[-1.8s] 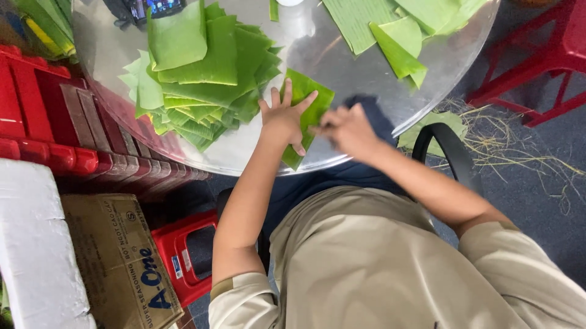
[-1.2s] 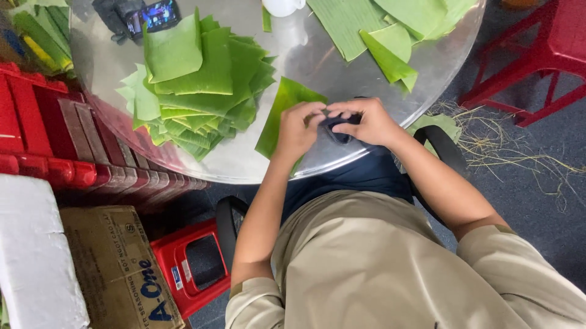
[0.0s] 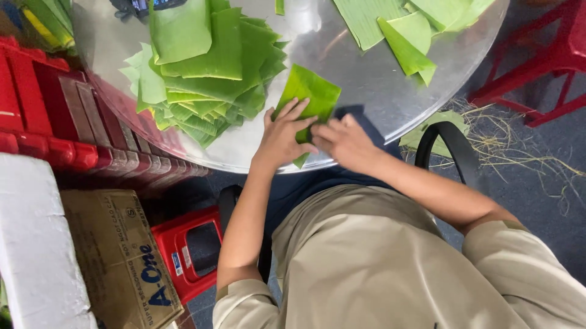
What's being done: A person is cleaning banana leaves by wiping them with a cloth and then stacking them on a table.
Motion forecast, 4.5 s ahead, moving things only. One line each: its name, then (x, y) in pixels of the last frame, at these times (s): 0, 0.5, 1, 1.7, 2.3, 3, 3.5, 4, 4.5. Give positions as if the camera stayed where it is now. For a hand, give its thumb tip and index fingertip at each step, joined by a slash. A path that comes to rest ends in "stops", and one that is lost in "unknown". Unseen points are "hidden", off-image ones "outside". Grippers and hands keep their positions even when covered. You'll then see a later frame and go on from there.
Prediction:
dark blue cloth: (359, 123) (352, 124) (356, 115) (362, 117) (367, 107) (377, 95) (371, 103) (368, 95) (283, 131)
bright green banana leaf piece: (308, 102) (310, 103) (308, 103) (309, 103) (309, 102) (306, 102) (306, 104) (298, 113) (304, 101)
left hand: (320, 154)/(318, 119) (308, 166)/(314, 112) (306, 165)/(313, 110) (306, 164)/(314, 109) (307, 164)/(315, 108) (304, 163)/(314, 108) (305, 161)/(303, 96) (304, 163)/(289, 153) (304, 162)/(285, 156)
right hand: (317, 143)/(315, 140) (311, 148)/(309, 145) (315, 137)/(317, 138) (324, 139)/(323, 139) (326, 129)/(325, 127) (337, 110)/(333, 107) (336, 119)/(338, 124) (329, 114)/(328, 111) (281, 175)/(270, 145)

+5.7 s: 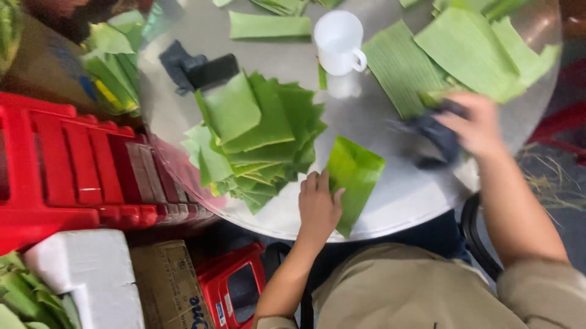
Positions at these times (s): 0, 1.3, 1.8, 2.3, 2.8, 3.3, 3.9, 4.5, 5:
dark blue cloth: (436, 135) outside outside outside (386, 202) (349, 177) (318, 199) (363, 130) (322, 195)
bright green banana leaf piece: (353, 181) (231, 128) stops
long ribbed banana leaf piece: (401, 69) (388, 64) (383, 66) (345, 161) (351, 172) (363, 169) (362, 169) (354, 186) (367, 168)
left hand: (341, 190)/(326, 171) (410, 120)/(405, 101) (382, 119)/(386, 120) (328, 218)/(333, 214) (365, 244)/(349, 226) (351, 245)/(341, 228) (346, 242)/(339, 230) (349, 245)/(342, 233) (352, 246)/(341, 229)
right hand: (435, 115)/(440, 111) outside outside outside (391, 246)/(385, 215) (341, 193)/(326, 187) (312, 216)/(306, 206) (360, 116)/(371, 115) (325, 211)/(321, 209)

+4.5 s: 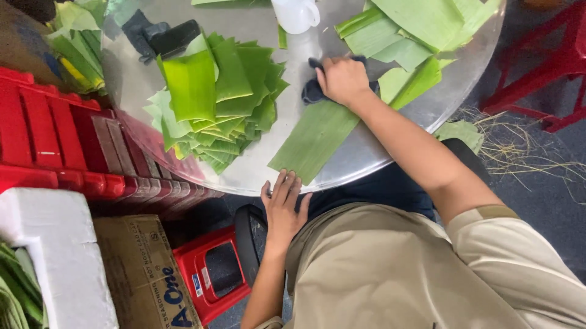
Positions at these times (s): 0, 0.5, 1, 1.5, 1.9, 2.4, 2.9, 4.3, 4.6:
dark blue cloth: (322, 86) (283, 149) (289, 144) (291, 142) (299, 157) (333, 95) (450, 91) (326, 146) (346, 87)
long ribbed banana leaf piece: (316, 141) (327, 123) (324, 122) (323, 123) (321, 123) (311, 138) (308, 124) (310, 133) (306, 139)
left hand: (309, 194)/(302, 182) (312, 196)/(301, 179) (315, 194)/(300, 180) (315, 194)/(300, 180) (311, 190)/(299, 185) (307, 184)/(299, 180) (256, 161)/(267, 166) (277, 182)/(273, 178) (277, 175)/(271, 172)
right hand: (318, 70)/(330, 70) (287, 165)/(283, 163) (280, 163)/(278, 162) (282, 156)/(281, 150) (287, 168)/(287, 166) (327, 74)/(329, 67) (478, 68)/(458, 37) (287, 152)/(291, 152) (329, 85)/(330, 86)

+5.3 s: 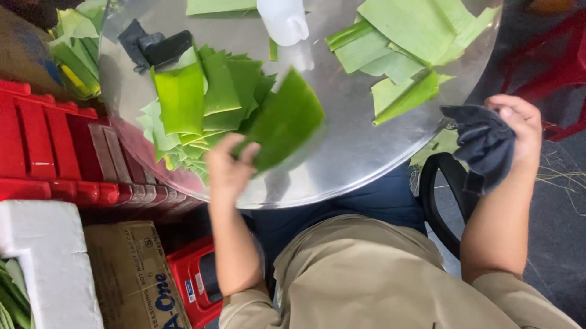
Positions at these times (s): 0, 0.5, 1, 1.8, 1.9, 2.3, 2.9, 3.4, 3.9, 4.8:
dark blue cloth: (483, 146) (478, 145) (486, 142) (371, 142) (334, 151) (326, 152) (327, 155) (288, 135) (285, 141) (282, 139)
long ribbed banana leaf piece: (282, 122) (213, 80) (212, 91) stops
curled tapered banana leaf piece: (405, 95) (405, 95) (412, 95) (324, 156) (315, 162) (301, 158) (304, 163) (330, 139) (331, 143) (336, 145)
left hand: (256, 148)/(249, 138) (195, 87)/(170, 94) (390, 120)/(382, 120) (304, 174)/(310, 167) (303, 171)/(310, 166) (303, 175)/(307, 160) (316, 186)/(295, 164) (319, 182)/(284, 155) (314, 187)/(273, 159) (313, 187)/(272, 159)
right hand: (501, 112)/(492, 99) (490, 110)/(490, 99) (507, 104)/(504, 95) (367, 97)/(363, 89) (316, 111)/(317, 103) (310, 113)/(309, 109) (308, 121)/(306, 118) (282, 155)/(276, 144) (295, 163)/(287, 162) (294, 159)/(282, 153)

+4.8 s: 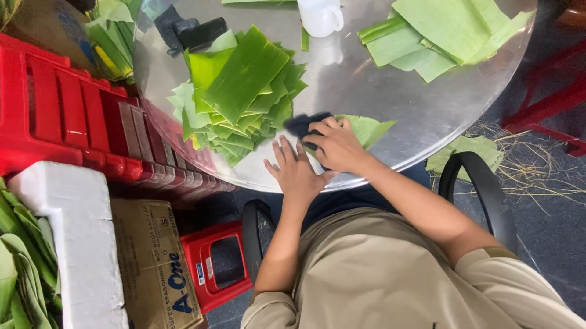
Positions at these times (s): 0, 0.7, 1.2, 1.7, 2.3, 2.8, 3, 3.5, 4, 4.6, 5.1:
dark blue cloth: (307, 127) (309, 122) (313, 141) (329, 156) (347, 175) (374, 143) (344, 135) (326, 122) (384, 91) (337, 122) (372, 123)
curled tapered banana leaf piece: (362, 133) (359, 132) (358, 132) (348, 134) (344, 137) (326, 143) (322, 143) (340, 145) (340, 143) (331, 146) (334, 144)
right hand: (318, 147)/(305, 141) (316, 154)/(299, 140) (328, 159)/(315, 160) (348, 174)/(335, 178) (357, 168)/(357, 182) (374, 121)/(361, 111) (343, 113)/(331, 100) (328, 140)/(324, 136) (372, 102)/(376, 103) (335, 139)/(333, 133) (369, 143)/(369, 136)

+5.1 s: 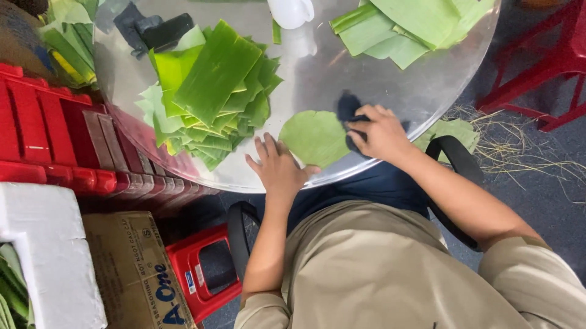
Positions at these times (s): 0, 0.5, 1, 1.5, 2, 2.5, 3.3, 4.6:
dark blue cloth: (353, 114) (296, 132) (350, 124) (360, 130) (401, 134) (386, 128) (312, 103) (324, 155)
curled tapered banana leaf piece: (316, 138) (333, 128) (314, 139) (319, 135) (350, 128) (325, 141) (313, 145) (321, 129)
left hand: (319, 172)/(278, 143) (313, 172)/(278, 144) (318, 171)/(277, 144) (318, 167)/(318, 159) (313, 145)/(317, 136) (295, 140)/(291, 140) (288, 151)/(286, 140) (296, 153)/(282, 135)
right hand: (350, 135)/(350, 128) (304, 158)/(293, 150) (360, 142)/(348, 139) (372, 150)/(362, 146) (409, 133)/(405, 139) (388, 114)/(384, 119) (310, 131)/(308, 126) (341, 176)/(333, 175)

